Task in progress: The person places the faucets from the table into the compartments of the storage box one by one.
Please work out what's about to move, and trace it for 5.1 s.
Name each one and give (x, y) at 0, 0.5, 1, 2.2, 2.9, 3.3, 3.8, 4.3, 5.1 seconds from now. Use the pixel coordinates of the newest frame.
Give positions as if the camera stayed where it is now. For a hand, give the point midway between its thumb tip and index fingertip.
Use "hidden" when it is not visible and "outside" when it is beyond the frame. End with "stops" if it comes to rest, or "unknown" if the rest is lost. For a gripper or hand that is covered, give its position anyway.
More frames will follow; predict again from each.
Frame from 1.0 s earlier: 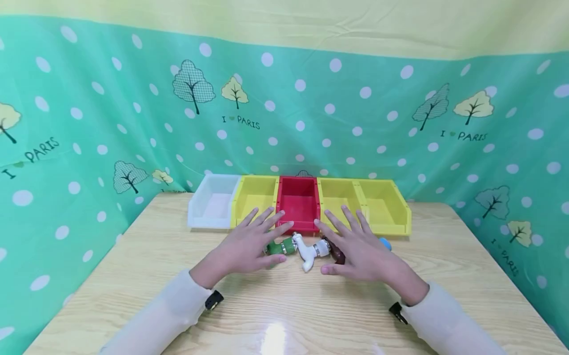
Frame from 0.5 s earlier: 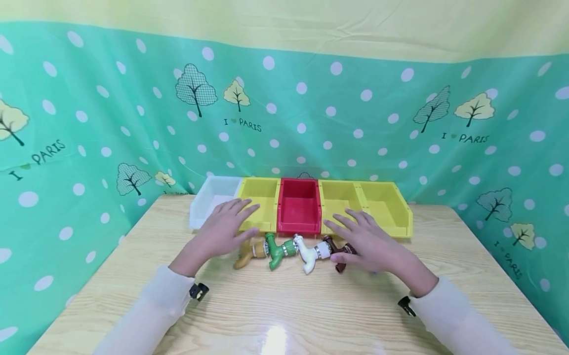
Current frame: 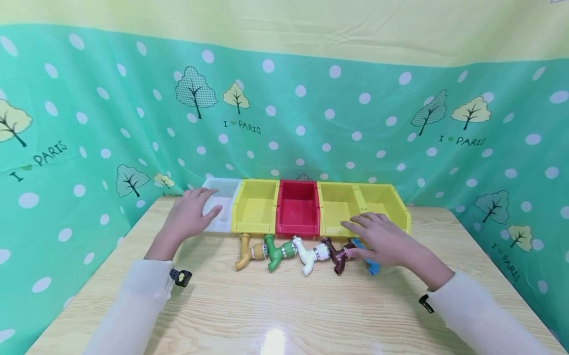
blue faucet: (372, 260) (372, 260) (372, 260) (367, 257) (371, 258) (374, 240) (380, 216) (377, 207) (375, 214)
left hand: (214, 199) (192, 198) (188, 203) stops
right hand: (342, 240) (359, 253) (372, 268) (366, 271) (374, 270) (378, 254) (380, 229) (376, 217) (375, 221)

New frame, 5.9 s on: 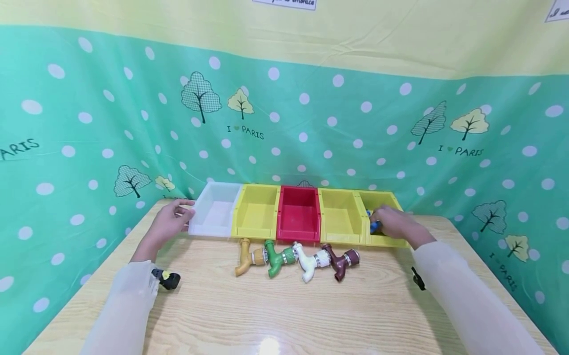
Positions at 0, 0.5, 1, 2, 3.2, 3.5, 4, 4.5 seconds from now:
dark brown faucet: (341, 261) (341, 261) (341, 261) (341, 261) (342, 262) (341, 252) (340, 234) (337, 218)
right hand: (375, 231) (375, 226) (368, 232) (336, 276) (340, 285) (338, 274) (337, 256) (332, 238)

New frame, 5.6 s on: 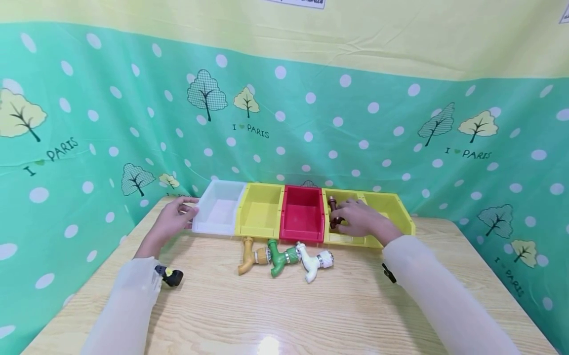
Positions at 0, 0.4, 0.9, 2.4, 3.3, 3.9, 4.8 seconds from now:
right hand: (331, 225) (331, 226) (331, 229) (333, 222) (331, 237) (325, 253) (311, 268)

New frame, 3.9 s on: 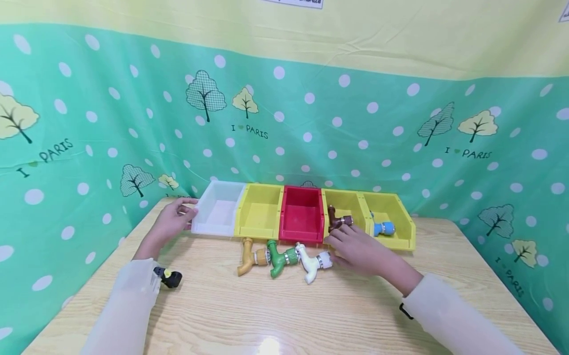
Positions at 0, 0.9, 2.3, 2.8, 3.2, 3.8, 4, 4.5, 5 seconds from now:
white faucet: (313, 262) (313, 262) (308, 264) (311, 252) (309, 237) (298, 217) (297, 213) stops
right hand: (324, 254) (310, 269) (306, 279) (310, 268) (308, 255) (296, 235) (294, 228) (292, 223) (290, 222)

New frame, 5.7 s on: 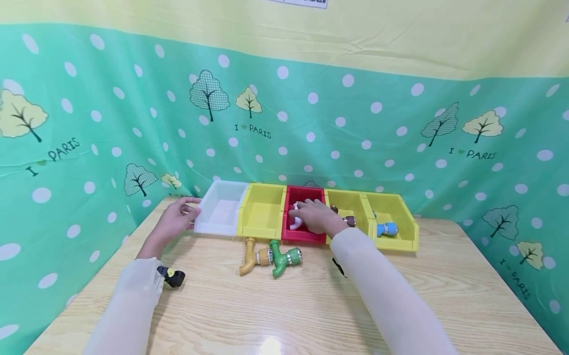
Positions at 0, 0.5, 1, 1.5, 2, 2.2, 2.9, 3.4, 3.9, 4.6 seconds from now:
right hand: (294, 226) (294, 227) (294, 228) (295, 223) (300, 217) (310, 215) (343, 213) (369, 206) (393, 199) (420, 215)

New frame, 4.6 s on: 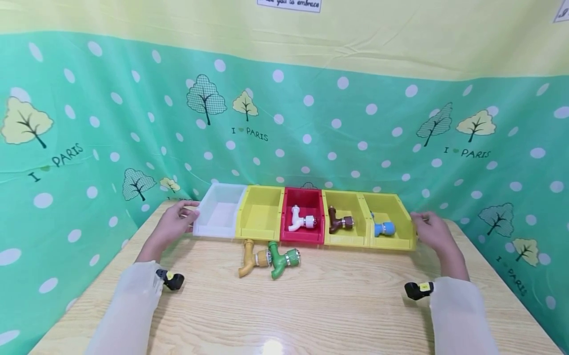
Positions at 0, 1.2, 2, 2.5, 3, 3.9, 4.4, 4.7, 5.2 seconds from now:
mustard yellow faucet: (253, 258) (253, 258) (253, 258) (253, 258) (253, 258) (256, 258) (258, 257) (259, 259) (257, 245)
left hand: (193, 208) (193, 207) (209, 209) (233, 238) (246, 264) (252, 275) (254, 277) (254, 277) (253, 262)
right hand: (416, 215) (412, 228) stops

